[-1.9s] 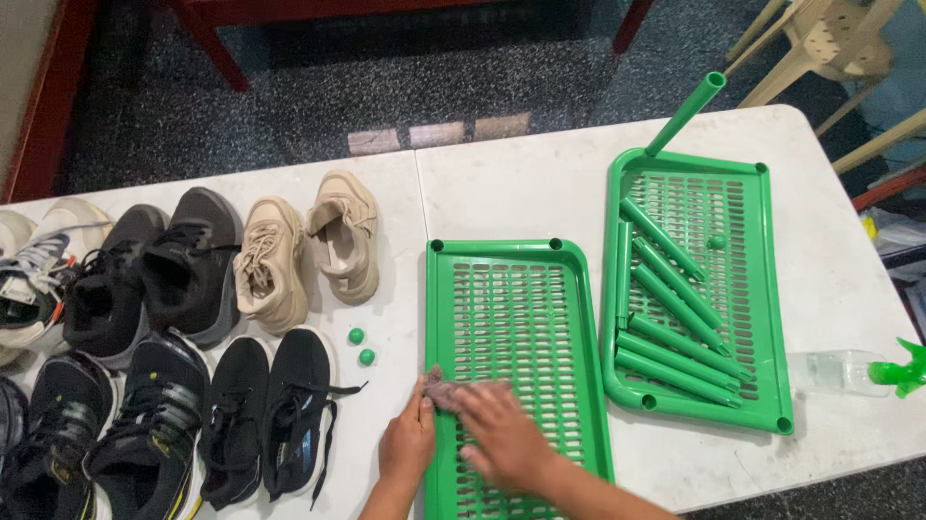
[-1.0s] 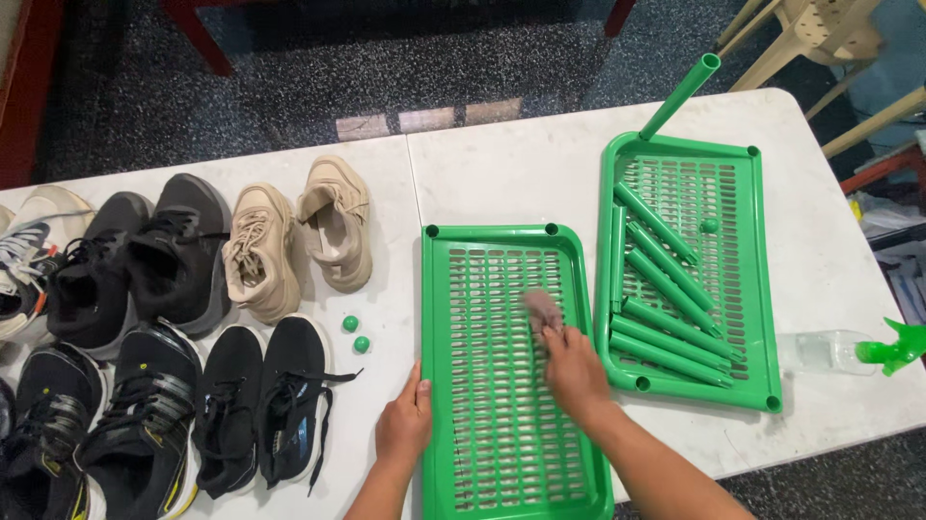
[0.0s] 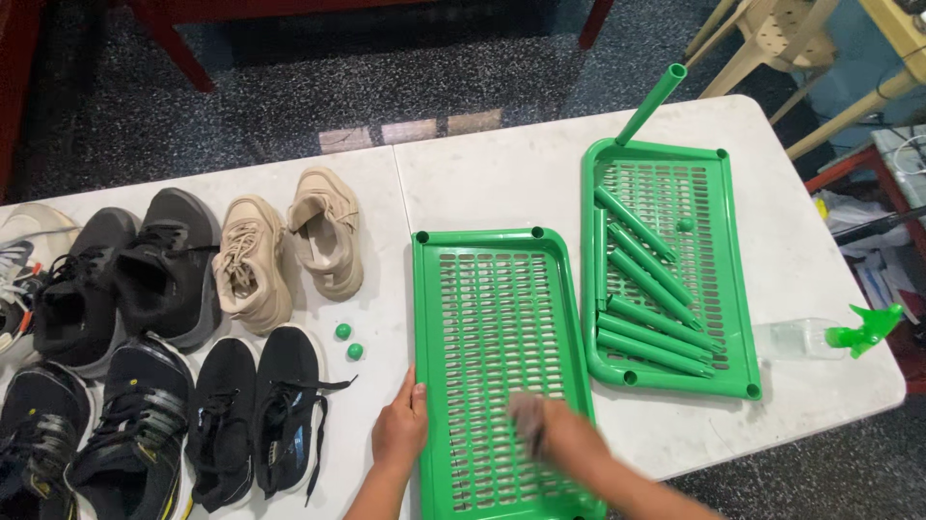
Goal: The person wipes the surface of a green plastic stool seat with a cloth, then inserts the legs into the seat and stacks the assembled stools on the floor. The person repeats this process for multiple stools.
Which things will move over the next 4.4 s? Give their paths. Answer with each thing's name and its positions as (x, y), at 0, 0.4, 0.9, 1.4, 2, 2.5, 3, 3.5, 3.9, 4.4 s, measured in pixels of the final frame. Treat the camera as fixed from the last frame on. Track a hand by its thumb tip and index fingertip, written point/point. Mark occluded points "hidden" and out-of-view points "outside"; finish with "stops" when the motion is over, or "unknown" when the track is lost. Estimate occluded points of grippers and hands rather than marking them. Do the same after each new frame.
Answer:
grey-brown cloth: (527, 417) (539, 300) (538, 261) (523, 252) (542, 269) (551, 367) (548, 295) (502, 414) (514, 415) (542, 411)
right hand: (543, 416)/(538, 428) (529, 343)/(541, 303) (521, 293)/(550, 257) (500, 283)/(523, 248) (541, 301)/(549, 268) (554, 410)/(558, 370) (546, 326)/(545, 293) (512, 446)/(502, 438) (526, 457)/(517, 423) (560, 452)/(540, 430)

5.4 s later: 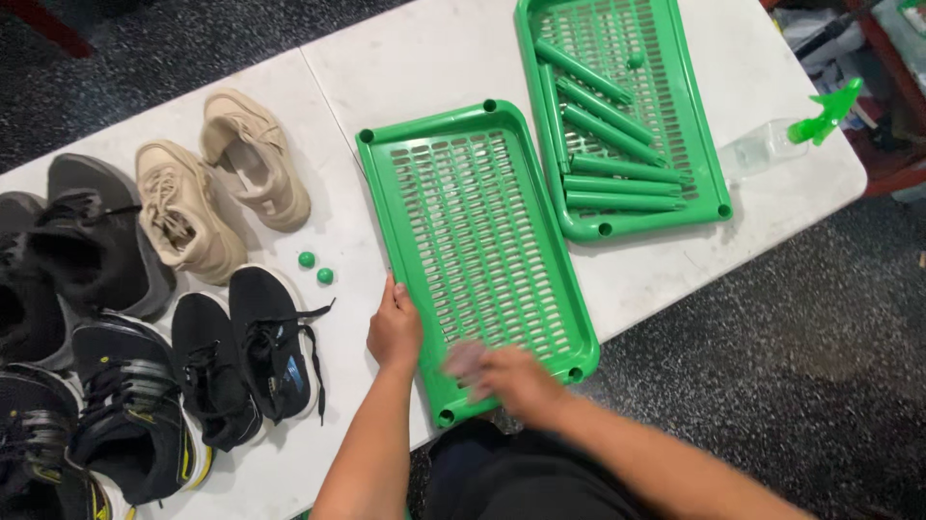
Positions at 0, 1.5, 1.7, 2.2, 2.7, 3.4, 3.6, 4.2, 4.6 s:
green slotted plastic seat panel: (475, 254) (475, 254) (475, 254) (504, 246) (562, 145) (515, 189) (498, 226) (512, 262) (506, 264)
grey-brown cloth: (467, 364) (480, 258) (461, 275) (529, 206) (539, 173) (537, 181) (562, 182) (428, 246) (463, 248)
left hand: (400, 287)/(393, 272) (412, 276)/(404, 263) (410, 279)/(402, 266) (439, 290)/(407, 282) (535, 167)/(499, 138) (377, 209)/(355, 210) (389, 230)/(387, 229) (388, 264)/(416, 262) (386, 265)/(416, 266)
right hand: (480, 387)/(463, 381) (488, 285)/(481, 274) (496, 298)/(475, 290) (544, 245)/(532, 223) (571, 143)/(536, 143) (564, 157)/(546, 163) (555, 170)/(554, 163) (468, 277)/(440, 256) (497, 292)/(467, 269)

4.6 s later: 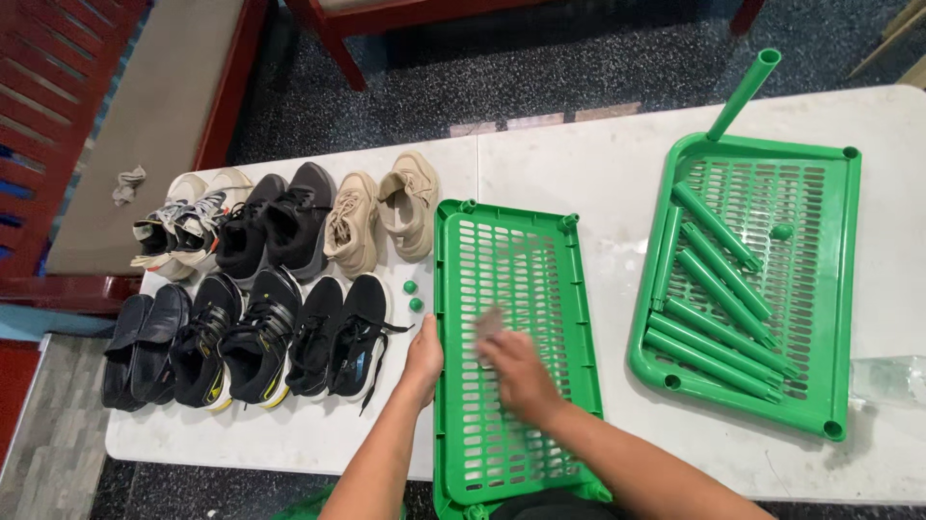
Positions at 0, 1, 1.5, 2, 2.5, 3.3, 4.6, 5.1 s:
green slotted plastic seat panel: (512, 355) (520, 355) (522, 349) (524, 356) (526, 339) (531, 334) (518, 275) (506, 283)
grey-brown cloth: (489, 326) (462, 347) (471, 326) (477, 320) (456, 415) (469, 361) (465, 383) (508, 384)
left hand: (428, 316)/(456, 325) (435, 316)/(464, 329) (440, 311)/(465, 314) (440, 310)/(470, 319) (447, 302)/(466, 306) (449, 292)/(471, 303) (454, 302)/(453, 293) (443, 307)/(445, 299)
right hand: (505, 374)/(484, 345) (481, 372)/(458, 367) (483, 356)/(465, 339) (492, 347)/(469, 328) (477, 443)/(456, 437) (489, 392)/(466, 386) (486, 394)/(467, 382) (521, 396)/(509, 389)

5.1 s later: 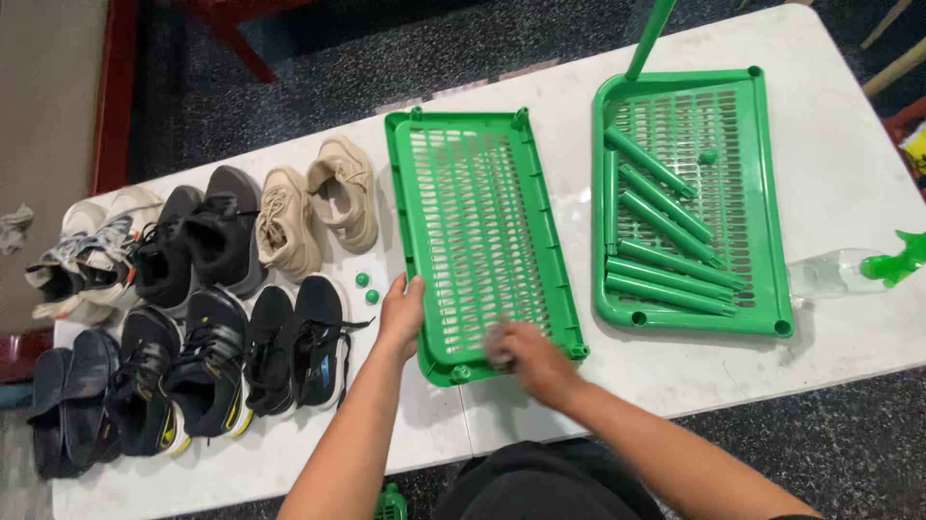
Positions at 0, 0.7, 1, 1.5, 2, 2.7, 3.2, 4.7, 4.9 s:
green slotted plastic seat panel: (480, 243) (479, 291) (482, 302) (475, 315) (470, 356) (461, 356) (461, 357) (453, 363) (452, 362)
grey-brown cloth: (498, 344) (516, 330) (526, 296) (536, 272) (493, 366) (432, 294) (424, 295) (422, 274) (473, 234)
left hand: (418, 280)/(419, 272) (410, 311)/(400, 301) (413, 320)/(401, 308) (405, 324)/(390, 309) (398, 332)/(375, 331) (411, 334)/(387, 331) (413, 337)/(388, 331) (415, 335)/(388, 334) (416, 336)/(385, 327)
right hand: (513, 353)/(500, 349) (534, 337)/(527, 335) (534, 308)/(525, 311) (545, 284)/(541, 277) (512, 386)/(503, 372) (439, 313)/(428, 299) (436, 306)/(420, 295) (443, 297)/(417, 286) (483, 256)/(469, 239)

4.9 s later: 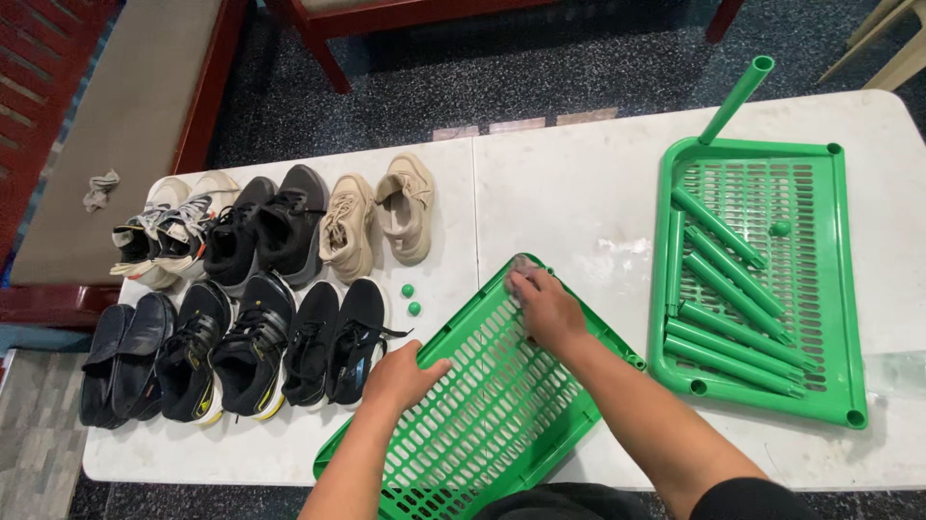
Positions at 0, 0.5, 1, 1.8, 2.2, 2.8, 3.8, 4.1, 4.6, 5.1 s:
green slotted plastic seat panel: (480, 399) (468, 408) (486, 397) outside (450, 399) (614, 368) (565, 344) (559, 343) (593, 346) (593, 346)
grey-brown cloth: (519, 272) (593, 342) (633, 309) (630, 371) (665, 414) (776, 428) (793, 420) (771, 396) (759, 395) (758, 416)
green plastic leg tube: (735, 351) (735, 351) (735, 351) (735, 351) (735, 351) (735, 351) (735, 351) (735, 351) (715, 364) (715, 368)
left hand: (448, 366)/(417, 351) (435, 365)/(404, 347) (409, 338)/(380, 315) (368, 439)/(335, 412) (388, 370)/(385, 362) (498, 323)/(495, 323) (484, 329)/(453, 314) (486, 334)/(457, 319) (489, 331)/(452, 306) (580, 306)/(574, 280)
right hand: (527, 295)/(515, 277) (582, 360)/(588, 340) (658, 297)/(660, 289) (642, 360)/(621, 344) (684, 404)/(655, 381) (803, 414)/(774, 395) (808, 380)/(789, 380) (780, 381)/(784, 368) (761, 390)/(764, 372) (753, 398)/(744, 376)

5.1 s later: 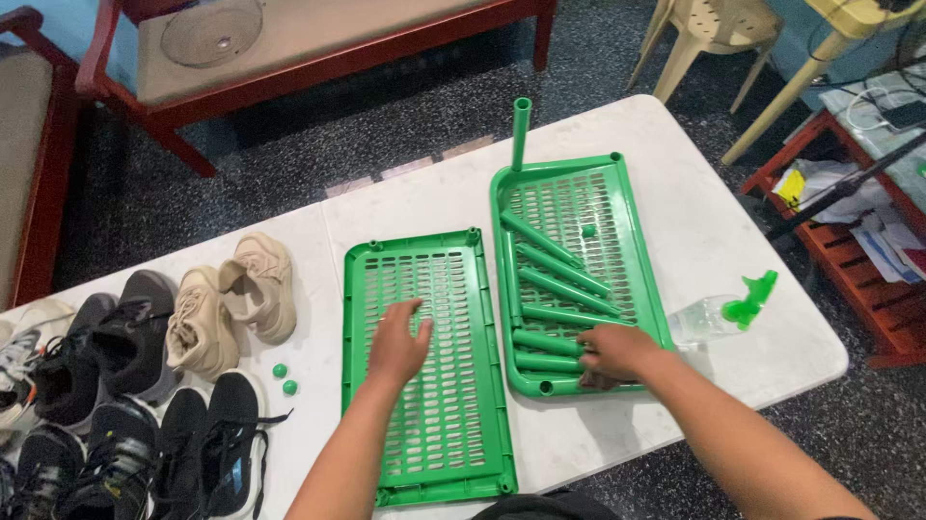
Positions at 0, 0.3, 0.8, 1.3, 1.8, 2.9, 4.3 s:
grey-brown cloth: (596, 376) (614, 371) (531, 289) (529, 255) (544, 246) (386, 409) outside
green plastic leg tube: (561, 345) (567, 348) (504, 309) (510, 309) (521, 301) (374, 416) outside
left hand: (428, 326)/(418, 305) (493, 345)/(487, 316) (503, 328)/(497, 323) (517, 336)/(506, 340) (510, 324)/(517, 334) (345, 414)/(359, 395) outside
right hand: (587, 362)/(581, 345) (608, 362)/(592, 347) (548, 278)/(529, 280) (503, 262)/(491, 282) (515, 247)/(510, 249) (382, 453)/(376, 437) outside

